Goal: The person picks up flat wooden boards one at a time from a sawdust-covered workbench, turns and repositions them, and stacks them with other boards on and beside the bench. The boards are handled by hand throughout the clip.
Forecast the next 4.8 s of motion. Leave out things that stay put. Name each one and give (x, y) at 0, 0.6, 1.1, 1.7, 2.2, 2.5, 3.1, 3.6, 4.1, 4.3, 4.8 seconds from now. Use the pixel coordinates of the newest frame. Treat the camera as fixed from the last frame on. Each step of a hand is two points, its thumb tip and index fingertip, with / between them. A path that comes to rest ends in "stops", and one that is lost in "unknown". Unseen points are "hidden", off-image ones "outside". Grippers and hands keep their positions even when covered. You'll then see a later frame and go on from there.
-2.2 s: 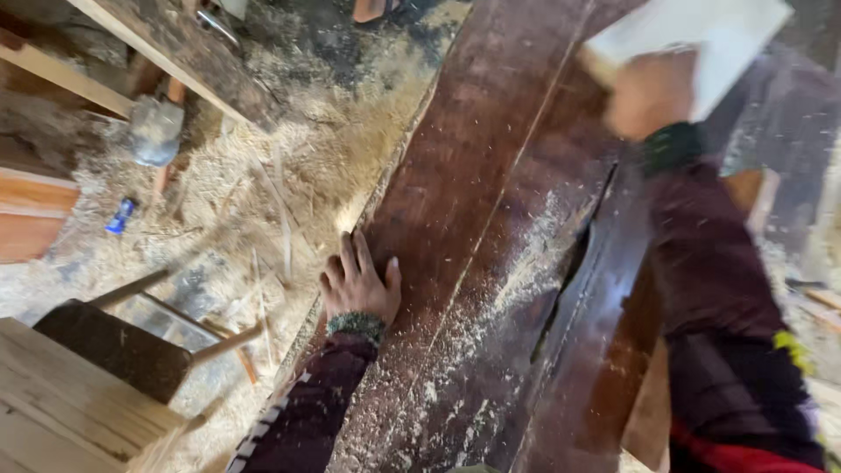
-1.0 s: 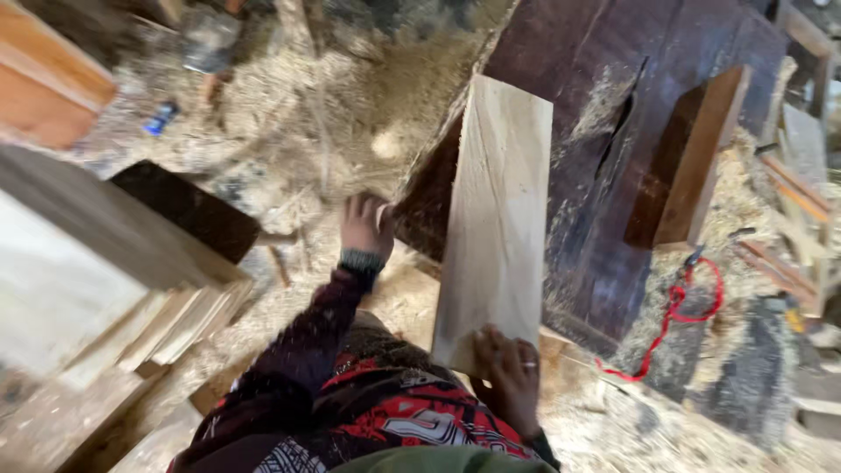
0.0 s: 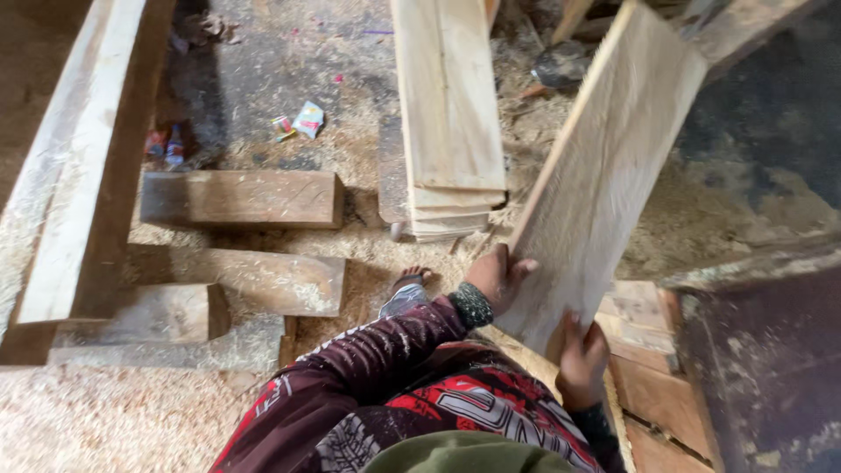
pale flat wooden board: (606, 177) (460, 68) (459, 89) (445, 54) (402, 97) (402, 97) hidden hidden hidden hidden hidden
left hand: (534, 264)/(509, 264) (448, 142)/(408, 125) (438, 165)/(408, 141) (423, 159)/(405, 138) (408, 149)/(390, 136) unknown
right hand: (575, 315)/(569, 315) (509, 164)/(522, 152) (493, 183)/(497, 177) (483, 175)/(502, 157) (488, 229)/(513, 219) outside outside outside/(378, 464) outside outside outside

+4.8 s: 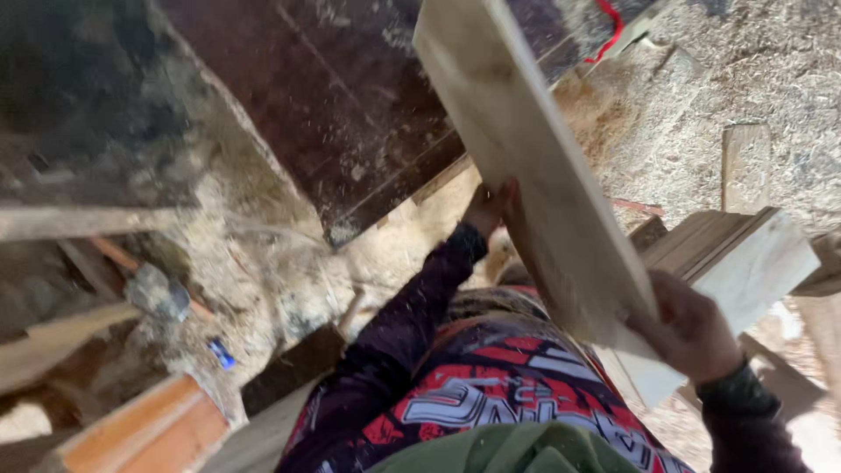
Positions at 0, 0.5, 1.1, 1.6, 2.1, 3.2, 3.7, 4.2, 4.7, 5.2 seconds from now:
pale flat wooden board: (528, 164) (506, 61) (465, 20) (460, 7) outside outside outside outside outside outside
left hand: (514, 178)/(510, 175) (487, 100)/(436, 71) (452, 80)/(405, 57) (442, 73)/(398, 48) (418, 34)/(372, 12) (492, 100)/(438, 60) (463, 59)/(409, 24) (390, 13)/(345, 4) (252, 76)/(214, 99) (256, 83)/(215, 102)
right hand: (629, 316)/(631, 277) (626, 107)/(629, 98) (576, 111)/(589, 91) (578, 167)/(562, 119) (552, 122)/(536, 82) (524, 85)/(507, 43) (490, 49)/(477, 3) outside outside outside

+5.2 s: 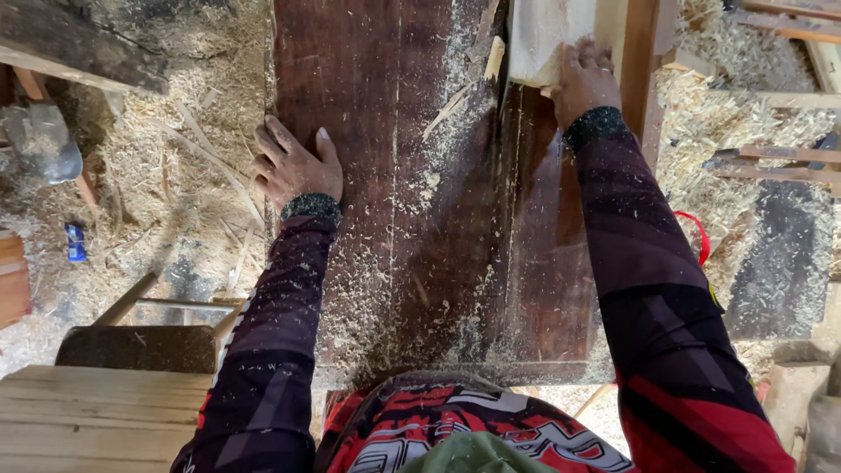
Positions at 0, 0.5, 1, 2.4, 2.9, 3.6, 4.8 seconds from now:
pale flat wooden board: (562, 29) outside outside (355, 171) (350, 260) outside outside
left hand: (319, 133)/(263, 116) (323, 134)/(265, 116) (323, 142)/(266, 123) (304, 271)/(272, 248) (333, 351)/(327, 340) outside outside
right hand: (545, 85)/(570, 34) (552, 24)/outside outside (335, 328)/(330, 295) (407, 356)/(416, 352) outside/(147, 472) (127, 446)/(127, 423)

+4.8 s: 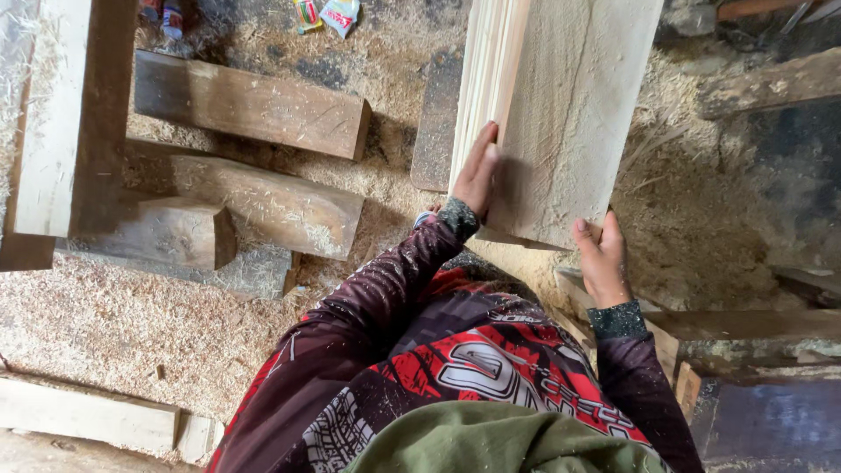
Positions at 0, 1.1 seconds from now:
pale flat wooden board: (576, 105) (570, 136)
left hand: (497, 153)/(489, 125) (492, 167)/(477, 154)

